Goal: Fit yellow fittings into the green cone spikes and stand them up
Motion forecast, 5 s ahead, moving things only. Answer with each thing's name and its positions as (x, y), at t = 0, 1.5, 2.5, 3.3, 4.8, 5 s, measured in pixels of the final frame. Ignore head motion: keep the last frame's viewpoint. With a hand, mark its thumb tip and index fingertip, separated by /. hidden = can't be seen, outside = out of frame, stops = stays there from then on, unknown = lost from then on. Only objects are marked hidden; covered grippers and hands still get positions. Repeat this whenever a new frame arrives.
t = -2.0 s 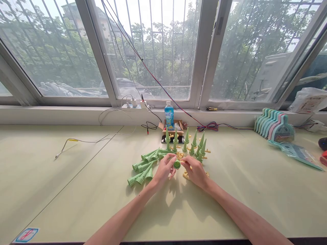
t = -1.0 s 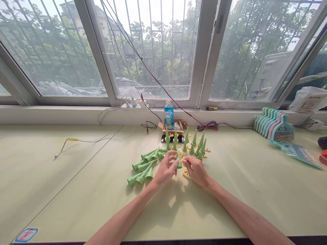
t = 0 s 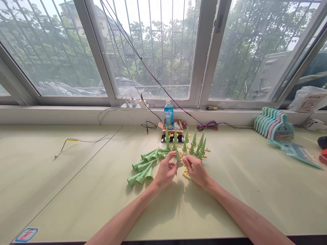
green cone spike: (178, 158) (177, 161) (180, 168) (180, 167) (179, 162) (179, 161)
left hand: (181, 162)/(180, 156) (178, 156)/(178, 159) (181, 162)/(179, 156) stops

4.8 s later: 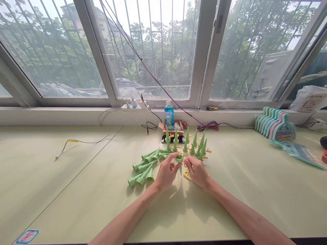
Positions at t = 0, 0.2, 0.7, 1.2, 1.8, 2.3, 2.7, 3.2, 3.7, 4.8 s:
left hand: (181, 163)/(180, 157) (180, 162)/(179, 156) (180, 162)/(178, 156) (180, 161)/(178, 157) (174, 153)/(176, 157) (175, 153)/(176, 161) (175, 153)/(178, 160) (176, 154)/(178, 160) (177, 156)/(179, 160) (180, 160)/(176, 152)

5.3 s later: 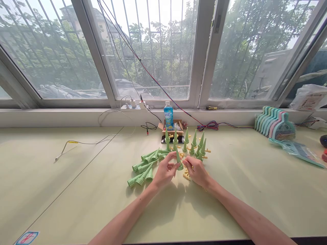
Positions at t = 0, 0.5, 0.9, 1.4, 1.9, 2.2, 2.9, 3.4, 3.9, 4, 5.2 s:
green cone spike: (179, 161) (179, 160) (178, 159) (178, 162) (181, 165) (182, 168) (180, 159) (178, 164) stops
left hand: (180, 163)/(179, 154) (179, 160)/(178, 155) (174, 154)/(176, 160) (176, 156)/(179, 160) (182, 163)/(180, 158) (183, 166)/(181, 157) (173, 155)/(176, 156) (178, 156)/(180, 160) (180, 161)/(179, 156) (181, 163)/(179, 155) (179, 158)/(181, 162)

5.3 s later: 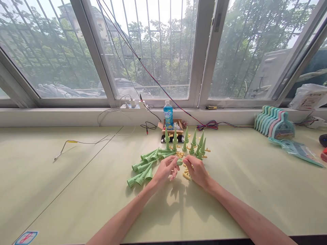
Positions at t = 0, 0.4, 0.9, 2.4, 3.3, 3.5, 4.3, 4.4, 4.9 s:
green cone spike: (179, 162) (182, 167) (179, 160) (179, 162) (181, 166) (179, 166) (182, 169) stops
left hand: (179, 158)/(181, 161) (182, 164)/(179, 159) (182, 163)/(179, 156) (182, 165)/(180, 168) (179, 158)/(180, 160) (179, 158)/(177, 160) (182, 164)/(180, 166) (183, 165)/(180, 167) (182, 162)/(180, 164)

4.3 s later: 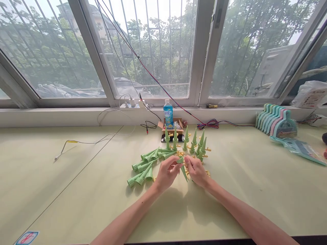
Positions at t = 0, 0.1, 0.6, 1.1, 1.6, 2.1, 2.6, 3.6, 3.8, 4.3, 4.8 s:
green cone spike: (182, 168) (183, 168) (183, 169) (181, 168) (178, 170) (176, 170) (176, 170) (177, 169) (176, 168) (176, 163) (176, 163)
left hand: (183, 164)/(181, 165) (183, 164)/(181, 166) (182, 162)/(180, 163) (181, 160)/(179, 159) (182, 161)/(182, 160) (181, 159)/(183, 159) (182, 161)/(183, 160) (182, 160)/(182, 159) (181, 159)/(183, 159) (179, 157)/(179, 156) (180, 164)/(181, 160)
right hand: (186, 157)/(190, 167) (186, 157)/(189, 167) (185, 158)/(190, 167) (184, 159)/(190, 169) (182, 161)/(186, 171) (181, 163)/(179, 165) (182, 165)/(185, 170) (182, 165)/(185, 170) (182, 165)/(184, 170) (186, 158)/(185, 161) (186, 157)/(185, 159)

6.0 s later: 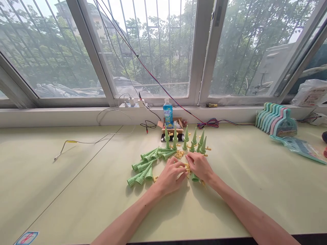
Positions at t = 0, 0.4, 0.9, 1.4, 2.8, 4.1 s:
green cone spike: hidden hidden hidden (174, 181) (175, 175) (173, 172)
left hand: (186, 173)/(189, 177) (186, 173)/(186, 179) (186, 172)/(188, 177) (184, 167)/(188, 166) (177, 159)/(180, 164) (178, 166)/(181, 161)
right hand: (187, 156)/(189, 163) (187, 157)/(189, 164) (187, 157)/(188, 165) (187, 155)/(186, 161) (185, 158)/(181, 161) (185, 158)/(183, 160)

